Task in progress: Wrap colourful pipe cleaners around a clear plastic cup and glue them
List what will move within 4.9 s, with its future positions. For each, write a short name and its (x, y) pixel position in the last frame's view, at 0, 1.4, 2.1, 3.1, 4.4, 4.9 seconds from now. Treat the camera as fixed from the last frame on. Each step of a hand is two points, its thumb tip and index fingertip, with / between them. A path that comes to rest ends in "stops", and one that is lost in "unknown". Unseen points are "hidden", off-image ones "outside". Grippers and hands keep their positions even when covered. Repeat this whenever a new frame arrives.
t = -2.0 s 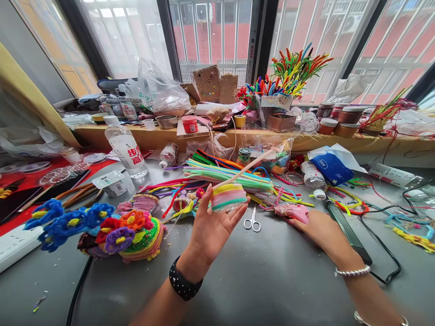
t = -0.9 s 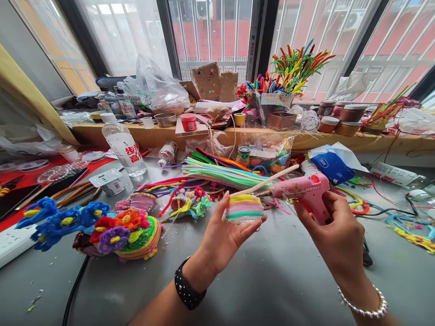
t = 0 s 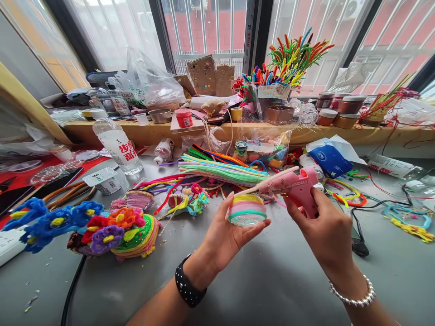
plastic cup wrapped in striped pipe cleaners: (247, 211) (247, 209) (246, 209) (243, 208) (242, 205) (241, 205)
pink hot glue gun: (296, 186) (298, 184) (302, 183) (306, 183) (317, 183) (318, 183)
pale pink pipe cleaner: (266, 182) (265, 181) (265, 181) (265, 180) (264, 175) (262, 174)
left hand: (235, 193)/(255, 199) (235, 193)/(254, 197) (232, 191)/(253, 197) (231, 190)/(250, 196) (226, 187)/(248, 192) (226, 187)/(247, 191)
right hand: (286, 199)/(300, 201) (290, 199)/(300, 199) (294, 198)/(305, 198) (297, 199)/(308, 199) (305, 200)/(319, 196) (308, 200)/(321, 196)

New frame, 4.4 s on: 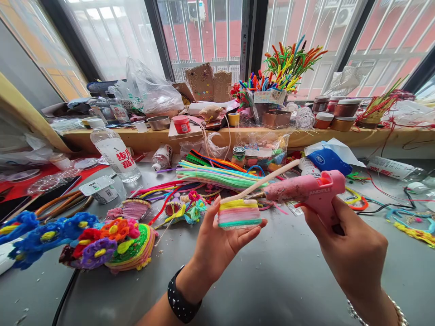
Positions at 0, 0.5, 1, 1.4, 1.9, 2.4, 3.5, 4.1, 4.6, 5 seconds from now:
plastic cup wrapped in striped pipe cleaners: (239, 214) (238, 214) (237, 213) (237, 213) (232, 210) (234, 213) (256, 240) (257, 254) (258, 259) (261, 264)
pink hot glue gun: (314, 191) (315, 191) (315, 190) (315, 189) (324, 185) (280, 211) stops
pale pink pipe cleaner: (261, 182) (259, 181) (257, 179) (257, 178) (252, 177) (272, 195) (295, 245) (292, 255) (290, 260) (290, 262)
left hand: (222, 196)/(246, 199) (222, 196)/(245, 198) (224, 199)/(243, 197) (219, 195)/(241, 196) (217, 196)/(237, 195) (219, 197)/(232, 192) (237, 226)/(250, 198) (238, 235)/(258, 200) (235, 235)/(265, 207) (236, 246)/(264, 206)
right hand: (304, 208)/(318, 202) (307, 208)/(320, 202) (306, 207)/(321, 202) (307, 207)/(321, 199) (310, 197)/(326, 204) (284, 220)/(290, 212) (333, 234)/(336, 246) (321, 242)/(327, 249) (310, 239)/(313, 244) (303, 242)/(309, 247)

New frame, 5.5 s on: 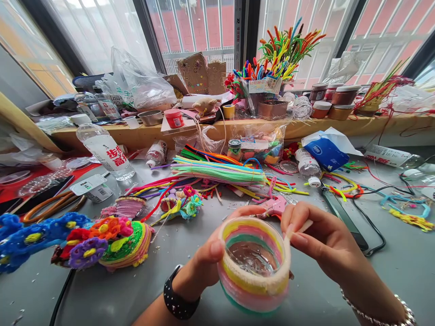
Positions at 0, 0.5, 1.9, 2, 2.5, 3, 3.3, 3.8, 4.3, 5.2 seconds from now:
plastic cup wrapped in striped pipe cleaners: (254, 264) (250, 255) (248, 217) (248, 216) (246, 216) (246, 217) (245, 215) (237, 208) (223, 200) (224, 201)
pink hot glue gun: (274, 206) (274, 206) (274, 206) (274, 206) (274, 206) (274, 206) (274, 206) (274, 206) (274, 211) (300, 182)
pale pink pipe cleaner: (286, 261) (279, 244) (265, 220) (265, 220) (263, 223) (262, 223) (263, 221) (260, 214) (243, 197) (245, 201)
left hand: (230, 247)/(268, 207) (226, 223)/(270, 214) (253, 227)/(263, 209) (257, 228)/(253, 200) (257, 225)/(247, 199) (255, 222)/(246, 199) (253, 220)/(245, 199) (233, 206)/(240, 194) (219, 197)/(225, 184) (220, 201)/(223, 184)
right hand: (292, 238)/(297, 243) (288, 232)/(293, 239) (275, 224)/(267, 220) (276, 220)/(268, 219) (273, 224)/(261, 222) (273, 225)/(262, 221) (274, 222)/(264, 216) (277, 204)/(279, 207) (276, 218)/(287, 216) (294, 193)/(309, 188)

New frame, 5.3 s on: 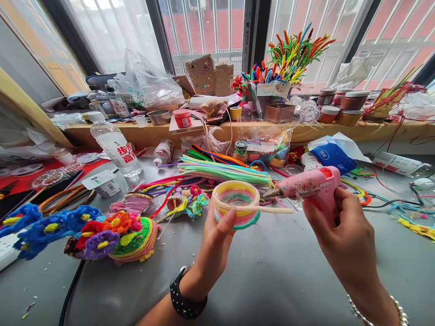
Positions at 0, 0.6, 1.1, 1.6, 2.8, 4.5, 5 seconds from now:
pink hot glue gun: (315, 187) (321, 197) (327, 199) (328, 199) (332, 198) hidden hidden
pale pink pipe cleaner: (258, 209) (266, 221) (265, 219) stops
left hand: (235, 206)/(232, 186) (242, 216)/(231, 184) (239, 214)/(229, 185) (238, 213)/(229, 183) (234, 215)/(224, 181) stops
right hand: (304, 202)/(321, 192) (308, 210)/(330, 200) (303, 213)/(324, 212) (307, 213)/(341, 233) (309, 213)/(340, 236) unknown

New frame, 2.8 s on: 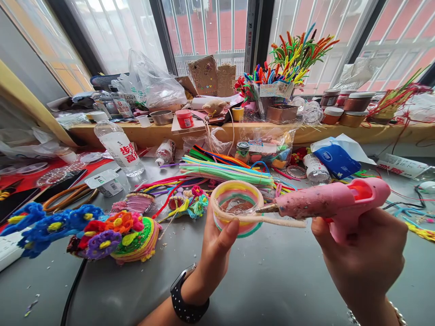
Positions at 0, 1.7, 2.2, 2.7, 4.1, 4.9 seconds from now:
plastic cup wrapped in striped pipe cleaners: (237, 208) (236, 209) (237, 209) (241, 212) (252, 216) (263, 226)
pink hot glue gun: (337, 202) hidden hidden (335, 187) (294, 214) (294, 214)
pale pink pipe cleaner: (265, 219) (263, 220) (264, 221) (270, 229) (284, 230) (289, 238)
left hand: (236, 217)/(226, 182) (234, 216)/(225, 183) (235, 218)/(226, 185) (240, 223)/(228, 186) (258, 228)/(242, 193) (262, 242)/(259, 202)

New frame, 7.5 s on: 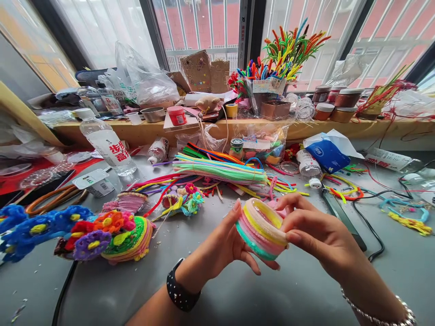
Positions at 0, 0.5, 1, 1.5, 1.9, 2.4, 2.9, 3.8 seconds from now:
plastic cup wrapped in striped pipe cleaners: (262, 229) (254, 215) (250, 217) (249, 217) (248, 217) (249, 214) (269, 199) (257, 184)
pale pink pipe cleaner: (271, 230) (262, 216) (257, 221) (256, 221) (256, 222) (257, 221) (283, 190) (259, 171)
left hand: (238, 201)/(279, 226) (258, 220)/(253, 196) (254, 221)/(252, 197) (253, 220)/(250, 197) (253, 218)/(250, 197) (247, 222)/(244, 185) (223, 192)/(223, 190) (237, 207)/(231, 208)
right hand: (286, 233)/(282, 240) (275, 221)/(271, 228) (270, 228)/(265, 233) (269, 228)/(265, 233) (268, 229)/(264, 234) (273, 228)/(269, 233) (291, 199)/(278, 199) (267, 187)/(267, 189)

